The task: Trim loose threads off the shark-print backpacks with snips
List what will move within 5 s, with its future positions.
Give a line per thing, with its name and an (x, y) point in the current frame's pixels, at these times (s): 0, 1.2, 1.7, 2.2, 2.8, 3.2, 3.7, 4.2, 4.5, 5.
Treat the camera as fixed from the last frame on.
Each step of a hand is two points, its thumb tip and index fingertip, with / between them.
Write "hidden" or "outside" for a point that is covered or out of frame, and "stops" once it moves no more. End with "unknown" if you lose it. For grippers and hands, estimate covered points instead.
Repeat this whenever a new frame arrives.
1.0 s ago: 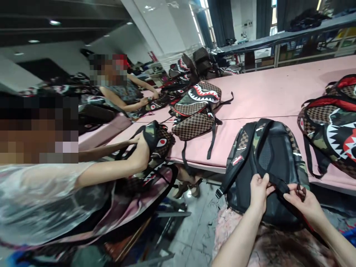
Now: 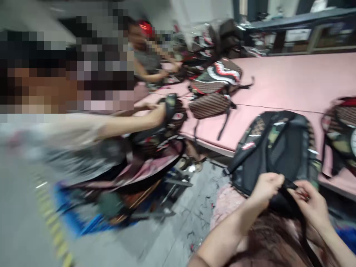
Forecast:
checkered camo shark backpack with black straps: (274, 163) (281, 153) (284, 153) (284, 152) (285, 153) (285, 154) (286, 154) (286, 154) (282, 154) (277, 154)
small thread snips: hidden (321, 191) (317, 193) (315, 190) (330, 191) (322, 197) (320, 194) (325, 194) (317, 189) (297, 189)
left hand: (286, 176)/(282, 188) (299, 181)/(298, 180) (302, 186)/(301, 182) (306, 189)/(304, 185) (307, 187)/(300, 188) (301, 172)/(299, 184) (298, 171)/(309, 184) (301, 171)/(309, 184) (301, 183)/(294, 185) (264, 171)/(274, 169)
right hand: (291, 192)/(293, 192) (318, 193)/(316, 187) (317, 195)/(312, 188) (318, 194)/(313, 189) (331, 197)/(327, 190) (327, 203)/(321, 194) (326, 201)/(320, 190) (332, 200)/(325, 192) (309, 192)/(308, 178) (293, 189)/(294, 189)

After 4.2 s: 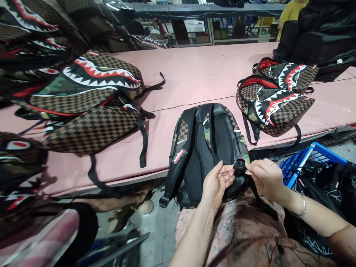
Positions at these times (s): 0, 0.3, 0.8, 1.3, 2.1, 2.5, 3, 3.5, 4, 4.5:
checkered camo shark backpack with black straps: (207, 154) (207, 154) (205, 155) (208, 156) (202, 159) (199, 160) (202, 158) (201, 159) (204, 156) (204, 156)
small thread snips: (245, 171) (243, 166) (234, 174) (233, 159) (232, 167) (211, 182) (211, 183) (210, 184) (216, 173) (213, 182)
left hand: (224, 162)/(233, 169) (228, 173)/(225, 177) (194, 183)/(202, 175) (250, 186)/(259, 181) (148, 211)/(158, 203) (195, 195)/(201, 197) (201, 192)/(208, 197) (204, 192)/(208, 193) (208, 191)/(211, 189) (204, 190)/(203, 183)
right hand: (249, 172)/(245, 168) (239, 173)/(236, 161) (231, 176)/(232, 175) (226, 166)/(235, 167) (228, 171)/(227, 165) (219, 183)/(212, 180) (217, 183)/(212, 182) (217, 183)/(212, 183) (204, 181)/(211, 184) (217, 183)/(213, 181)

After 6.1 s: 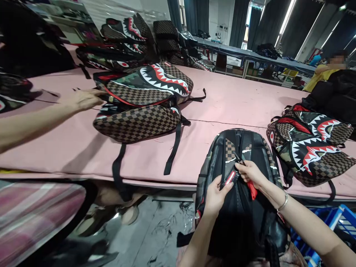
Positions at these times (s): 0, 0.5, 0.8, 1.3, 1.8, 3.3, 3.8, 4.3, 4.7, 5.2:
checkered camo shark backpack with black straps: (242, 193) (238, 188) (239, 188) (238, 187) (239, 186) (234, 183) (233, 186) (232, 184) (233, 182) (234, 182)
small thread snips: (251, 182) (252, 181) (247, 179) (249, 177) (240, 163) (228, 159) (222, 165) (228, 158) (227, 158) (224, 161)
left hand: (234, 183)/(231, 175) (233, 176)/(231, 170) (234, 177)/(232, 169) (233, 178)/(232, 171) (221, 183)/(222, 171) (216, 181)/(220, 172) (216, 181)/(220, 172) (210, 179)/(216, 163) stops

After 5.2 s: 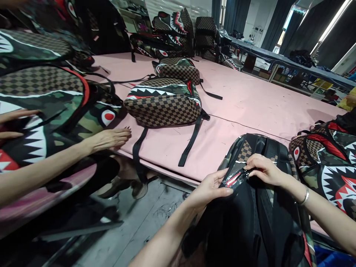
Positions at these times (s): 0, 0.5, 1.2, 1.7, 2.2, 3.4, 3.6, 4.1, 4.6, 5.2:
checkered camo shark backpack with black straps: (260, 204) (265, 212) (283, 229) (288, 229) (290, 231) (267, 218) (264, 216) (319, 184) (351, 210) hidden
small thread snips: (248, 171) (250, 177) (277, 193) (282, 200) (286, 204) (320, 223) hidden hidden hidden outside
left hand: (235, 193)/(240, 171) (242, 201)/(245, 170) (270, 208)/(263, 175) (283, 212)/(272, 176) (288, 211)/(274, 182) (230, 189)/(222, 186) (233, 198)/(227, 196) (261, 146)/(254, 137) unknown
right hand: (250, 175)/(246, 171) (250, 181)/(247, 179) (280, 195)/(276, 191) (290, 205)/(281, 200) (292, 208)/(285, 205) (315, 218)/(305, 209) (301, 209)/(292, 203) (347, 239)/outside outside/(321, 252) outside

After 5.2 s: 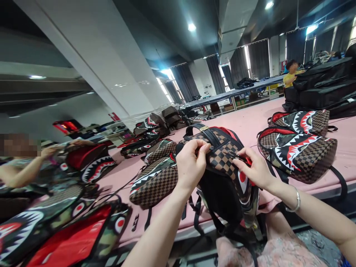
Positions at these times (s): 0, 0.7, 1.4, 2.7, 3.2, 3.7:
checkered camo shark backpack with black straps: (224, 178) (217, 184) (217, 179) (213, 196) stops
small thread snips: (238, 157) (239, 169) (235, 126) (214, 169) stops
left hand: (207, 146)/(208, 149) (170, 142)/(181, 144) (229, 198)/(218, 184) (196, 168)/(198, 174) (189, 170)/(195, 168) (189, 167)/(192, 172)
right hand: (236, 162)/(238, 159) (230, 174)/(232, 167) (229, 133)/(233, 131) (215, 172)/(219, 172) (218, 174)/(219, 170) (218, 175)/(218, 171)

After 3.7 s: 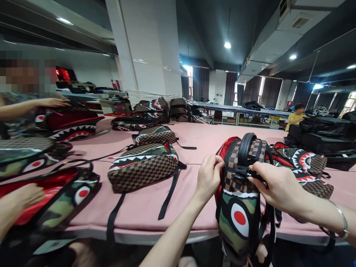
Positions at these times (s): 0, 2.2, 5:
checkered camo shark backpack with black straps: (243, 199) hidden (191, 142)
checkered camo shark backpack with red lining: (313, 189) hidden (276, 210)
left hand: (221, 162)/(222, 168) (241, 253)/(241, 243) (234, 225)/(235, 233)

